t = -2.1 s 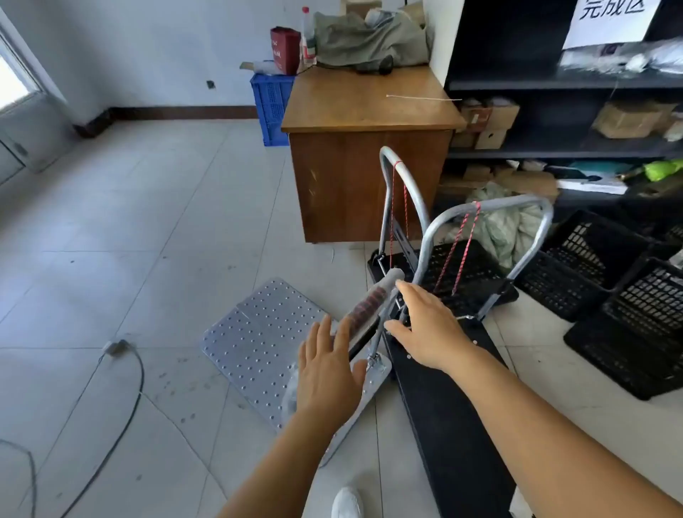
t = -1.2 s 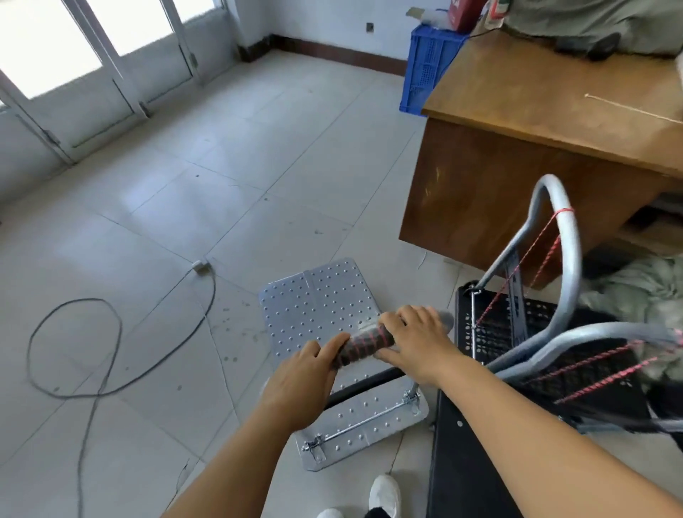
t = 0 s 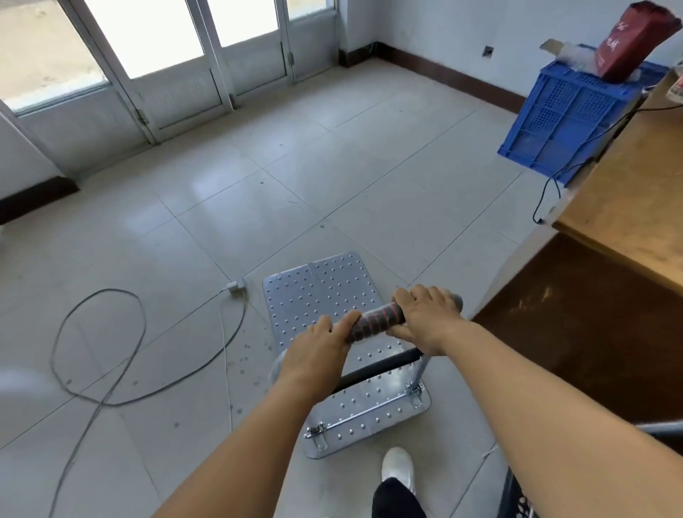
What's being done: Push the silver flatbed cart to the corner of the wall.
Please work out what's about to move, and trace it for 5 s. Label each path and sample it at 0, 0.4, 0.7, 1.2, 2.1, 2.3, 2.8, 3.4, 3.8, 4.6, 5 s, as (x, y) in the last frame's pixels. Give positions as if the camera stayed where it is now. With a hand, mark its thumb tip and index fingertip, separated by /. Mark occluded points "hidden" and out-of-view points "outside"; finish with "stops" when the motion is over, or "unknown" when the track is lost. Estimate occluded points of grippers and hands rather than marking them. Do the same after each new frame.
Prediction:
silver flatbed cart: (344, 352) (339, 277) (317, 240) (268, 188) (251, 117) (247, 108) (238, 87) (236, 65) (242, 58) (286, 44) (313, 38)
left hand: (349, 333)/(356, 301) (325, 250)/(330, 225) (296, 205)/(303, 187) (243, 145)/(254, 134) (232, 65)/(233, 64) (225, 54)/(227, 55) (215, 33)/(217, 35) (211, 9)/(217, 8) (220, 0)/(226, 1) outside outside
right hand: (384, 326)/(395, 299) (357, 241)/(364, 226) (326, 198)/(336, 189) (270, 143)/(285, 138) (246, 69)/(258, 69) (239, 60)/(251, 59) (225, 35)/(238, 37) (217, 14)/(230, 16) (224, 5)/(235, 7) outside outside

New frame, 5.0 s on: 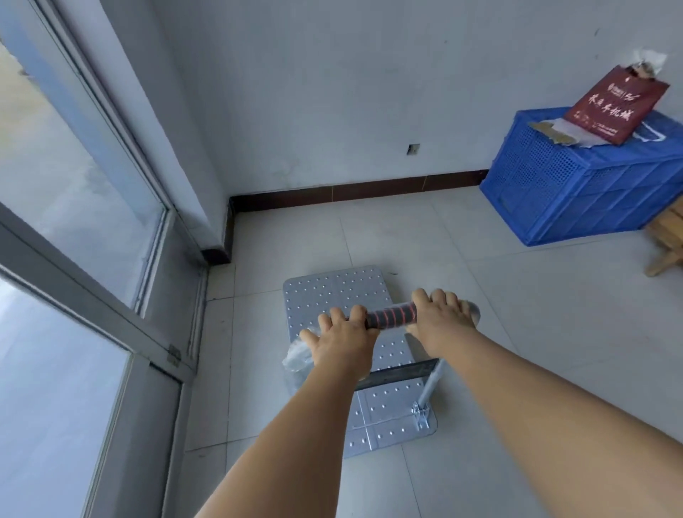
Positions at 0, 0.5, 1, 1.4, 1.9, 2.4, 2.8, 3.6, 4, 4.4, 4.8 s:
silver flatbed cart: (363, 358) (348, 291) (330, 246) (324, 231) (326, 226) (326, 226) hidden hidden hidden hidden hidden
left hand: (370, 323)/(360, 317) (339, 228)/(333, 223) (318, 187)/(316, 176) (311, 173)/(309, 169) (374, 167)/(369, 144) (575, 224)/(576, 201) outside outside unknown
right hand: (407, 323)/(416, 299) (373, 233)/(377, 214) (363, 193)/(356, 158) (356, 184)/(348, 153) (383, 170)/(398, 152) (593, 229)/(614, 222) outside outside unknown

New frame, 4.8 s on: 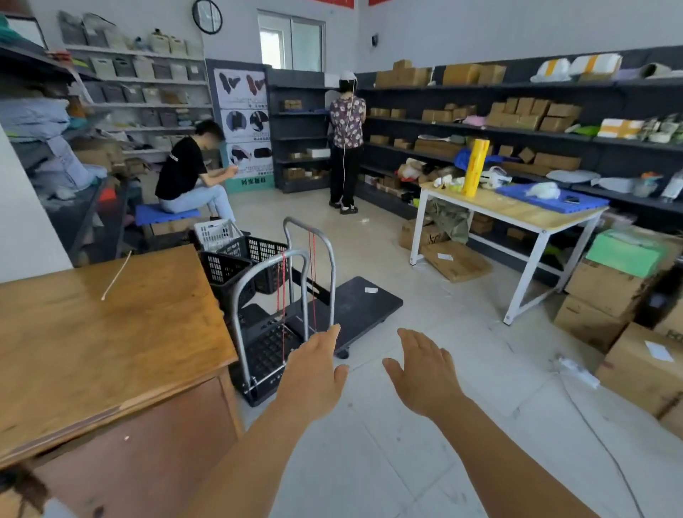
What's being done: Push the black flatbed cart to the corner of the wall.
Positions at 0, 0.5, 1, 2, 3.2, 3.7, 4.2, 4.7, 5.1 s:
black solid-deck flatbed cart: (347, 304) (347, 304) (347, 304) (339, 300) (366, 289) (372, 297) (378, 298) (390, 298) (399, 308)
left hand: (346, 357)/(336, 318) (331, 276)/(325, 253) (333, 229)/(326, 215) (305, 226)/(306, 217) (359, 216)/(356, 213) (382, 223)/(376, 221) (404, 224)/(397, 226) (435, 223)/(428, 227) (456, 230)/(448, 234)
right hand: (388, 352)/(401, 324) (358, 280)/(368, 265) (354, 236)/(360, 228) (314, 232)/(316, 225) (373, 226)/(366, 219) (399, 231)/(392, 226) (426, 228)/(413, 225) (440, 222)/(434, 223) (459, 228)/(452, 229)

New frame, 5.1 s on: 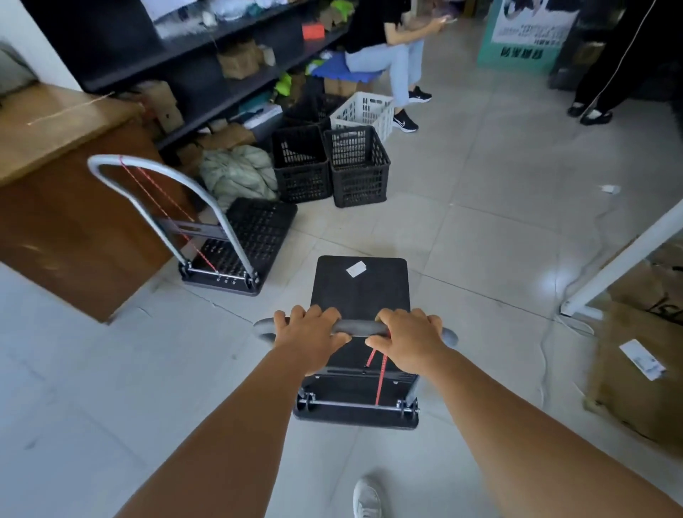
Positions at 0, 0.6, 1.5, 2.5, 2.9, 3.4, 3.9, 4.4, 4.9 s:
black solid-deck flatbed cart: (359, 340) (303, 388) (227, 425) (81, 457) (23, 445) outside outside outside outside
left hand: (346, 329)/(335, 317) (277, 413)/(263, 403) (178, 460)/(162, 462) outside outside outside outside outside outside
right hand: (367, 330)/(376, 319) (300, 407)/(311, 391) (201, 433)/(210, 415) outside outside outside outside outside outside

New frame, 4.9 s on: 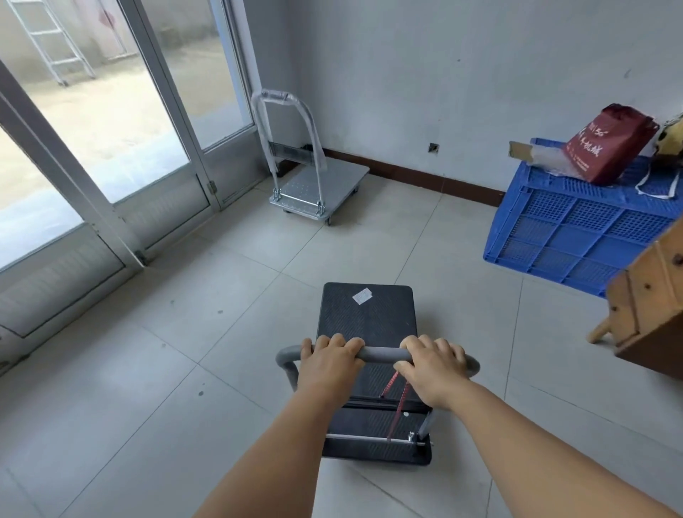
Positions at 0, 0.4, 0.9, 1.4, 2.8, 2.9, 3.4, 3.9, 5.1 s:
black solid-deck flatbed cart: (371, 372) (366, 312) (363, 250) (361, 212) (366, 179) stops
left hand: (356, 352)/(360, 339) (348, 263)/(352, 258) (346, 188)/(349, 190) (346, 147)/(348, 149) (365, 121)/(370, 104) (367, 126)/(373, 110) (390, 151)/(406, 140) (458, 230)/(490, 224) unknown
right hand: (396, 355)/(400, 348) (380, 265)/(384, 264) (372, 192)/(374, 195) (365, 151)/(368, 154) (375, 125)/(393, 114) (376, 125)/(394, 118) (400, 153)/(422, 156) (466, 239)/(500, 255) unknown

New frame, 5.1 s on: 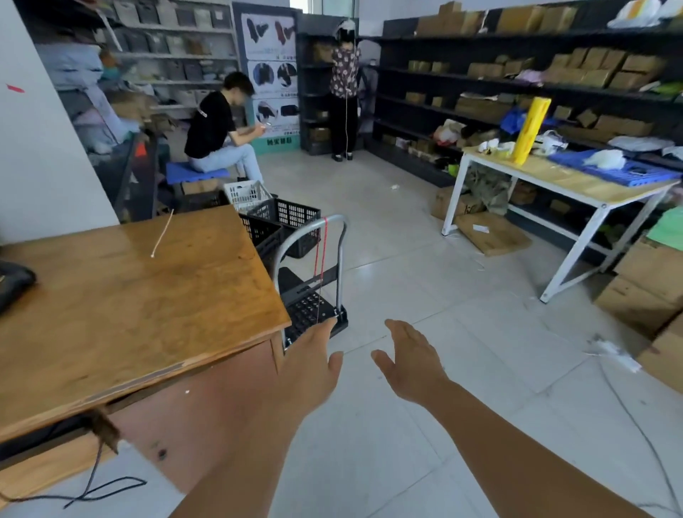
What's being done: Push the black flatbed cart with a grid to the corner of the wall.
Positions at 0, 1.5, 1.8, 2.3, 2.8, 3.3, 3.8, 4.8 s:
black grid-deck flatbed cart: (309, 297) (304, 284) (300, 282) (309, 276) (328, 281) (358, 284) (376, 282) (445, 308)
left hand: (338, 345)/(332, 310) (319, 222)/(310, 219) (317, 220)/(310, 222) (338, 213)/(330, 218) (371, 216)/(363, 222) (408, 217)/(399, 221) (433, 207)/(426, 214) (496, 211)/(491, 219)
right hand: (375, 346)/(387, 316) (335, 208)/(333, 199) (328, 215)/(326, 215) (345, 208)/(342, 212) (375, 209)/(374, 212) (411, 204)/(407, 208) (431, 200)/(424, 205) (485, 210)/(476, 215)

